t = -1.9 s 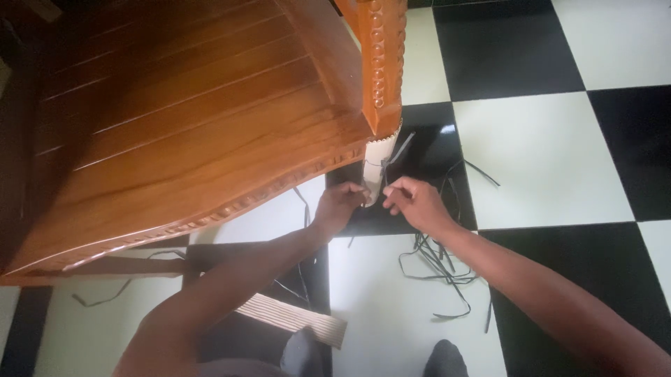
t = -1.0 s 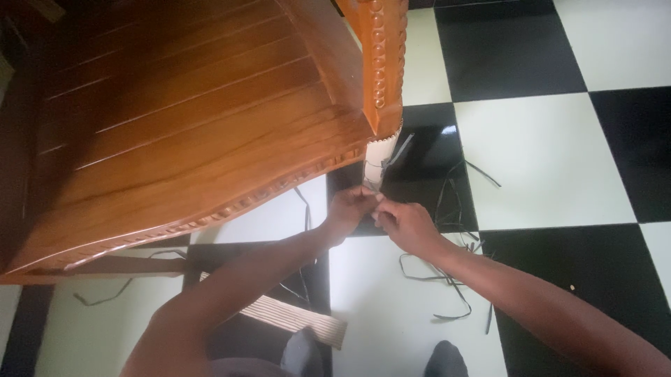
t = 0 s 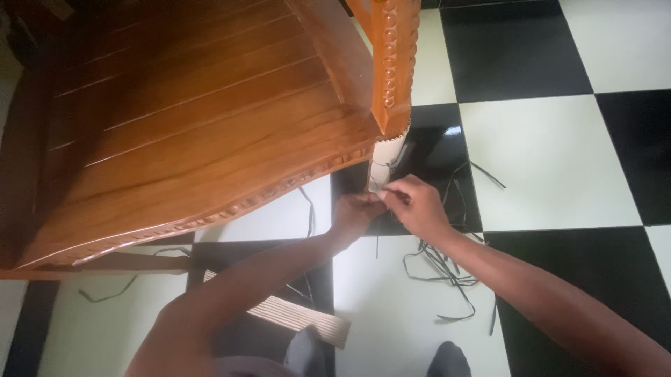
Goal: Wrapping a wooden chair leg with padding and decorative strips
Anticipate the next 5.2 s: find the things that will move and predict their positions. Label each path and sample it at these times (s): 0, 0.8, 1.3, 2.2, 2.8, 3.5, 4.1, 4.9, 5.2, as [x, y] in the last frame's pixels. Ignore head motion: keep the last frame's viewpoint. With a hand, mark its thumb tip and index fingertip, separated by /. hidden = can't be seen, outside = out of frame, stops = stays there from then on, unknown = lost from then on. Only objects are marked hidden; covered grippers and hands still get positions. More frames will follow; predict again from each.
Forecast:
left hand: [387, 202]/[386, 210] [377, 209]/[381, 203] [378, 210]/[381, 206] [371, 186]/[379, 191] [378, 200]/[376, 196] [358, 194]/[358, 196] [361, 190]/[365, 193] [374, 196]/[383, 196] [382, 199]/[391, 198]
right hand: [382, 194]/[384, 196] [385, 200]/[381, 200] [392, 189]/[385, 193] [386, 192]/[387, 191] [383, 198]/[379, 194] [405, 178]/[407, 181] [404, 173]/[396, 183] [398, 202]/[395, 197] [383, 212]/[380, 216]

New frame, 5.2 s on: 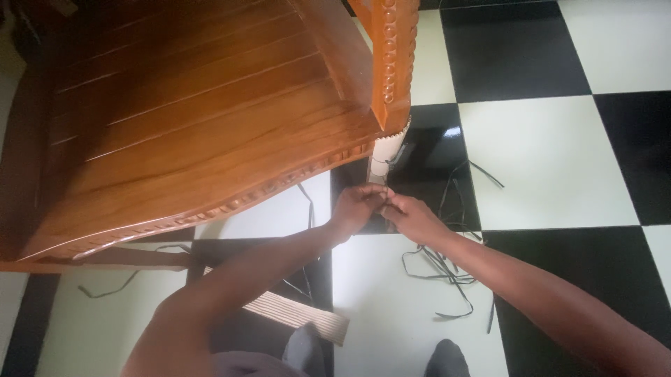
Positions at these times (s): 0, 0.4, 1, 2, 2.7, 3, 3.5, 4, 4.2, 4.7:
black plastic tie strip: [383, 188] [383, 188] [378, 189] [379, 184] [380, 185] [379, 186] [383, 183] [387, 179] [389, 178] [394, 173]
left hand: [382, 196]/[391, 195] [383, 199]/[390, 197] [375, 199]/[371, 194] [376, 187]/[379, 193] [377, 195]/[379, 191] [380, 193]/[381, 187] [377, 195]/[378, 193] [379, 191]/[380, 193] [382, 192]/[381, 193] [376, 206]/[377, 201]
right hand: [383, 208]/[380, 213] [389, 189]/[389, 190] [388, 187]/[385, 187] [383, 188]/[384, 181] [385, 188]/[383, 188] [387, 188]/[384, 191] [389, 184]/[394, 178] [399, 177]/[407, 165] [400, 175]/[408, 163] [426, 149]/[427, 143]

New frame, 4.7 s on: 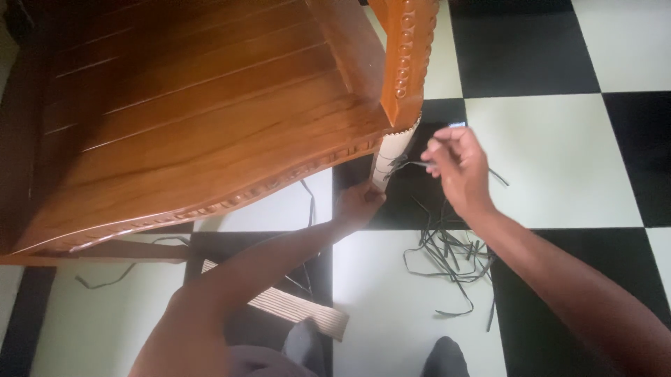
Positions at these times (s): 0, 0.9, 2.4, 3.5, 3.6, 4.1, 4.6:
black plastic tie strip: hidden [436, 207] [388, 212] [382, 180] [382, 180] [388, 181] [383, 196]
left hand: [378, 199]/[379, 195] [386, 198]/[397, 188] [378, 213]/[374, 220] [359, 163]/[357, 163] [352, 166]/[350, 167] [354, 188]/[356, 190] [372, 197]/[371, 197]
right hand: [433, 143]/[434, 136] [435, 192]/[435, 195] [402, 214]/[400, 217] [393, 170]/[392, 173] [393, 170]/[394, 177] [398, 191]/[393, 194] [392, 213]/[388, 213]

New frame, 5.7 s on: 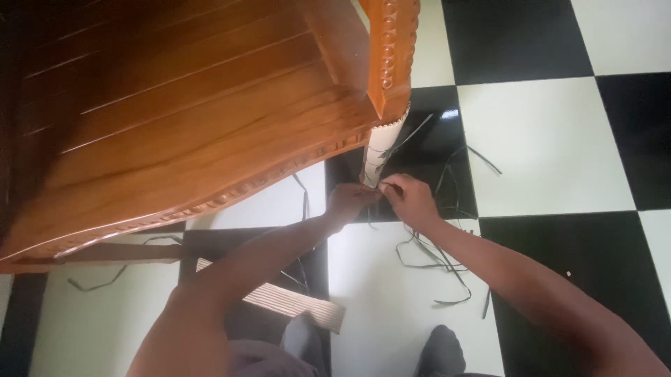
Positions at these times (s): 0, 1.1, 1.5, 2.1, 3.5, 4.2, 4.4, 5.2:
left hand: [375, 197]/[375, 197] [366, 195]/[369, 195] [365, 188]/[365, 196] [365, 184]/[369, 188] [370, 192]/[367, 198] [355, 190]/[353, 200] [355, 186]/[350, 196] [367, 195]/[358, 208]
right hand: [381, 186]/[383, 187] [378, 192]/[374, 191] [376, 190]/[374, 190] [379, 189]/[376, 190] [381, 193]/[376, 190] [395, 172]/[397, 176] [393, 170]/[395, 174] [392, 185]/[387, 179]

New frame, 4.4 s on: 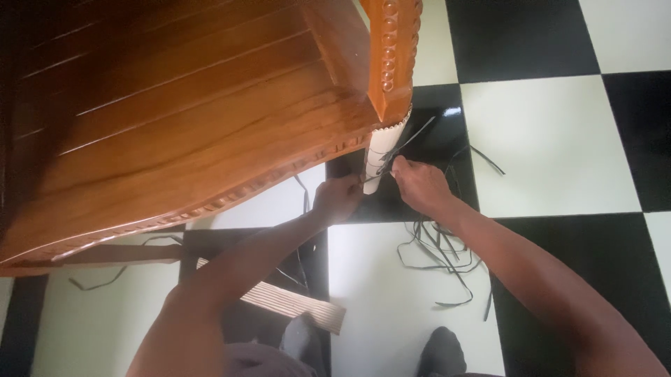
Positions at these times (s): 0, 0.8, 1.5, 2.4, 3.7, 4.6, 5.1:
left hand: [358, 185]/[353, 196] [370, 194]/[361, 208] [354, 189]/[349, 201] [380, 189]/[382, 189] [375, 185]/[374, 191] [376, 186]/[374, 182] [368, 181]/[370, 179]
right hand: [398, 169]/[399, 173] [396, 184]/[390, 178] [401, 174]/[394, 169] [381, 185]/[380, 188] [385, 188]/[382, 185] [381, 190]/[376, 185] [384, 194]/[383, 189]

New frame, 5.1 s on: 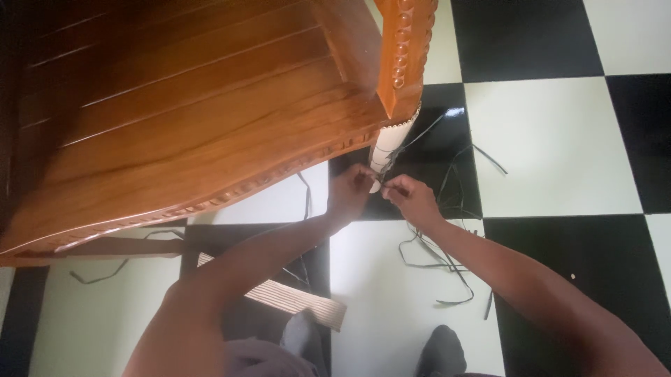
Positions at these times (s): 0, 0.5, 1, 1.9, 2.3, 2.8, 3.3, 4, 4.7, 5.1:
black plastic tie strip: [406, 263] [406, 263] [406, 263] [406, 263] [406, 263] [406, 263] [406, 263] [388, 239] [394, 244] [390, 234]
left hand: [371, 179]/[373, 177] [371, 178]/[374, 181] [375, 176]/[375, 180] [372, 210]/[377, 202] [367, 196]/[366, 193] [380, 207]/[381, 186] [371, 224]/[370, 214] [380, 227]/[376, 222] [369, 206]/[368, 206] [372, 215]/[372, 214]
right hand: [386, 193]/[385, 188] [384, 187]/[386, 189] [384, 194]/[385, 194] [382, 217]/[381, 223] [422, 214]/[419, 213] [440, 218]/[433, 212] [428, 244]/[418, 239] [396, 231]/[387, 228] [437, 275]/[435, 274] [415, 240]/[414, 239]

